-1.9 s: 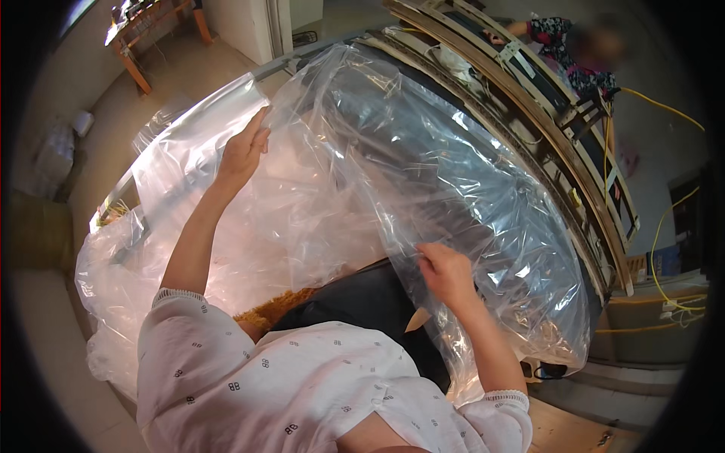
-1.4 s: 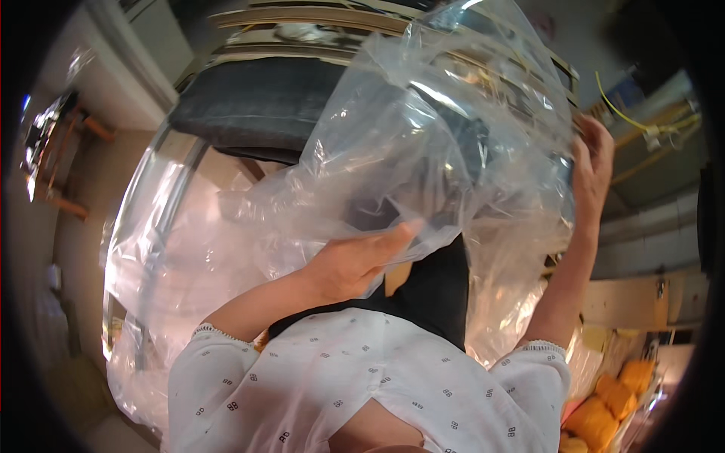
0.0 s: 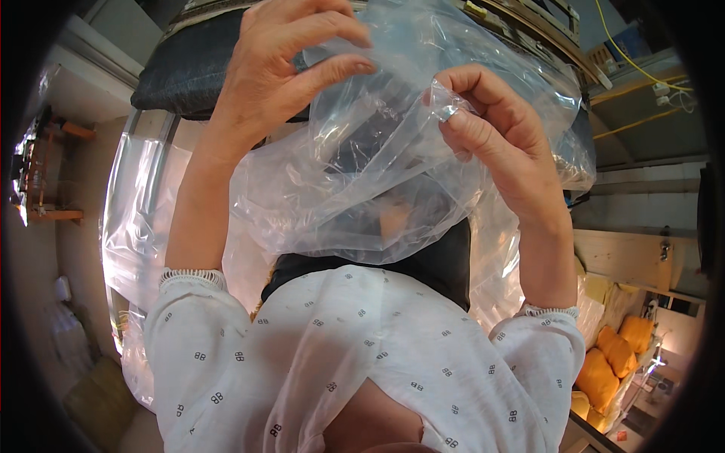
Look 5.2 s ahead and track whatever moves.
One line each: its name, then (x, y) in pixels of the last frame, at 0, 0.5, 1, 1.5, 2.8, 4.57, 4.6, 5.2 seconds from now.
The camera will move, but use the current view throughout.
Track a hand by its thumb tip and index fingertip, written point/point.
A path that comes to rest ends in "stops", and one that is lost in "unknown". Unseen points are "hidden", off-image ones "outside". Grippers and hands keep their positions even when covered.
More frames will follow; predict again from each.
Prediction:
large clear plastic bag: (391, 159) (388, 162) (384, 166) (392, 178) (414, 127) (436, 141) (435, 143) (403, 153)
left hand: (367, 72)/(370, 39) (379, 84)/(371, 65) (379, 85)/(385, 56) (407, 63)/(434, 41) (408, 5)/(397, 6) (504, 29)/(496, 5) (502, 30)/(495, 9) outside
right hand: (452, 121)/(434, 98) (447, 114)/(428, 110) (487, 40)/outside (486, 52)/(458, 44) (459, 19)/(461, 22) (504, 40)/(495, 37) (504, 42)/(495, 38) (502, 129)/(493, 114)

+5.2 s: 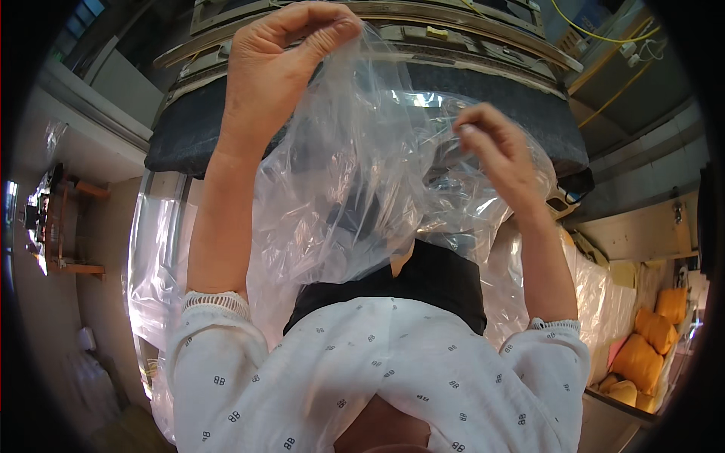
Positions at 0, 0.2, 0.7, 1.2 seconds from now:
large clear plastic bag: (368, 181) (359, 187) (382, 164) (390, 208)
left hand: (350, 34)/(358, 18) (331, 28)/(340, 12) (202, 45)/(203, 35) (161, 132)/(160, 134)
right hand: (465, 139)/(455, 128) (458, 110)/(449, 99) (478, 258)/(478, 259) (520, 346)/(518, 345)

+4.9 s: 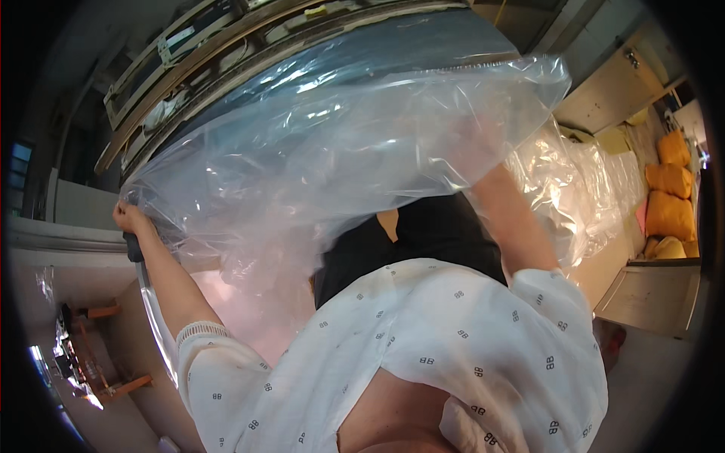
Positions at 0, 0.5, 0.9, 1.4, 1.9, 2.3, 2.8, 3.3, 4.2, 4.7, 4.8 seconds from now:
large clear plastic bag: (340, 159) (396, 166) (354, 202) (352, 206) (352, 201) (355, 192) (347, 180) (311, 163) stops
long wooden heat sealer press bar: (244, 25) (244, 25) (244, 25) (244, 25) (244, 25) (244, 25) (244, 25) (244, 25) (244, 25) (235, 60) (225, 47)
left hand: (119, 203)/(119, 205) (139, 163)/(139, 164) (116, 222)/(112, 225) (116, 226)/(113, 228) (109, 237)/(106, 240) (112, 237)/(111, 240) (102, 293)/(105, 288) (94, 256)/(97, 250) (131, 165)/(130, 170) (116, 196)/(124, 197) (118, 186)/(123, 190)

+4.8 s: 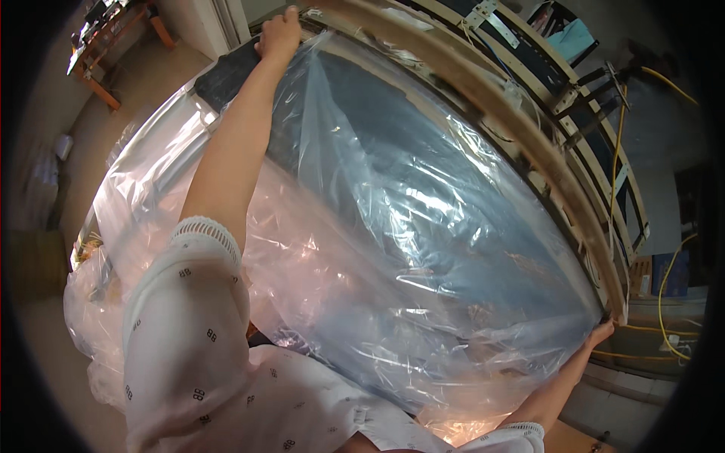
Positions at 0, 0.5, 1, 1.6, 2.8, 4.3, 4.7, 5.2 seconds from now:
large clear plastic bag: (402, 249) (396, 234) (381, 242) (407, 308) (388, 336) (376, 225) (387, 216) (418, 256)
long wooden heat sealer press bar: (521, 120) (541, 118) stops
left hand: (292, 13)/(289, 20) (279, 19)/(285, 32) (239, 42)/(249, 39) (327, 38)/(337, 14) (249, 38)/(248, 32) (255, 24)/(246, 30) (266, 35)/(258, 39) (259, 73)/(258, 66)
right hand: (612, 316)/(607, 312) (595, 345)/(590, 344) (589, 348)/(585, 346) (558, 355)/(551, 357) outside (444, 344)/(436, 330) (402, 338)/(399, 324) (528, 407)/(550, 399)

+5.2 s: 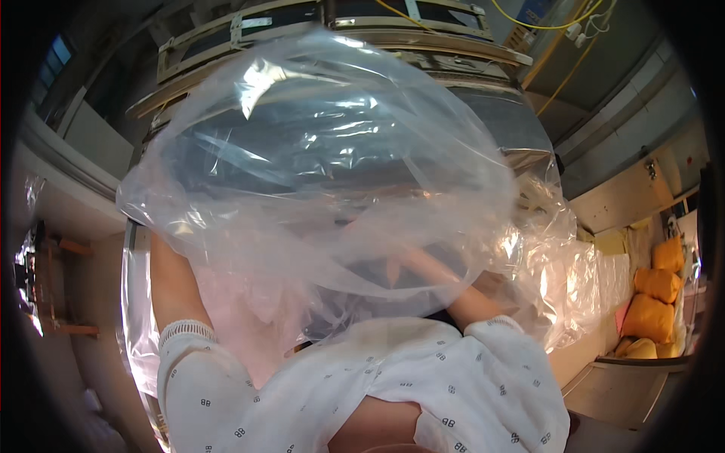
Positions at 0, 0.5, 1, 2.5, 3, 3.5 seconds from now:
large clear plastic bag: (346, 187) (457, 212) (394, 229) (392, 208) (387, 212) (373, 201)
left hand: (155, 184)/(151, 182) (172, 148)/(165, 146) (131, 184)/(127, 187) (130, 184)/(127, 187) (98, 245)/(98, 239) (111, 175)/(110, 173)
right hand: (515, 175)/(522, 153) (683, 151)/(692, 142) (525, 173)/(538, 159) (510, 110)/(513, 108) (484, 96)/(488, 94) (514, 77)/(517, 79)

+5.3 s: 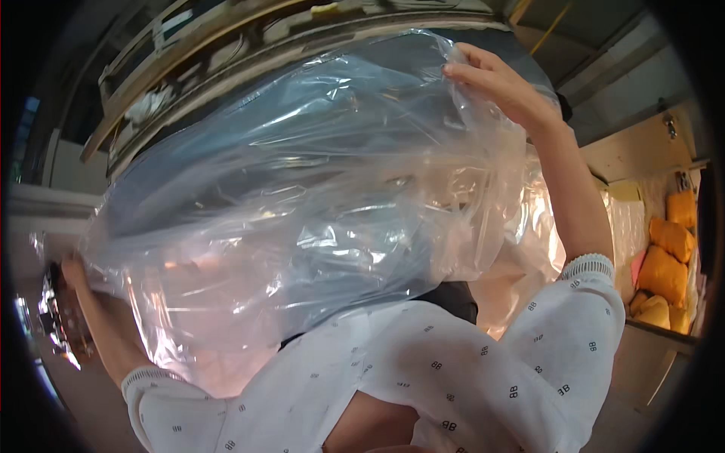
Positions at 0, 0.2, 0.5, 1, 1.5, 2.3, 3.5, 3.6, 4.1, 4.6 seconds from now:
large clear plastic bag: (317, 187) (333, 206) (370, 217) (372, 228) (414, 255) (409, 175) (293, 178) (293, 182) (285, 217) (329, 199)
left hand: (76, 239)/(71, 238) (157, 121)/(154, 109) (376, 88)/(373, 87) (82, 276)/(79, 273) (143, 166)/(140, 164) (117, 205)/(116, 207) (142, 159)/(143, 163) (142, 161)/(142, 166) (143, 166)/(143, 170) (137, 163)/(135, 167)
right hand: (454, 73)/(463, 78) (452, 93)/(465, 96) (484, 85)/(481, 81) (472, 178)/(471, 174) (597, 273)/(600, 273) (525, 69)/(526, 50) (452, 235)/(434, 238) (401, 255)/(399, 251) (586, 112)/(575, 126) (374, 223)/(359, 193)

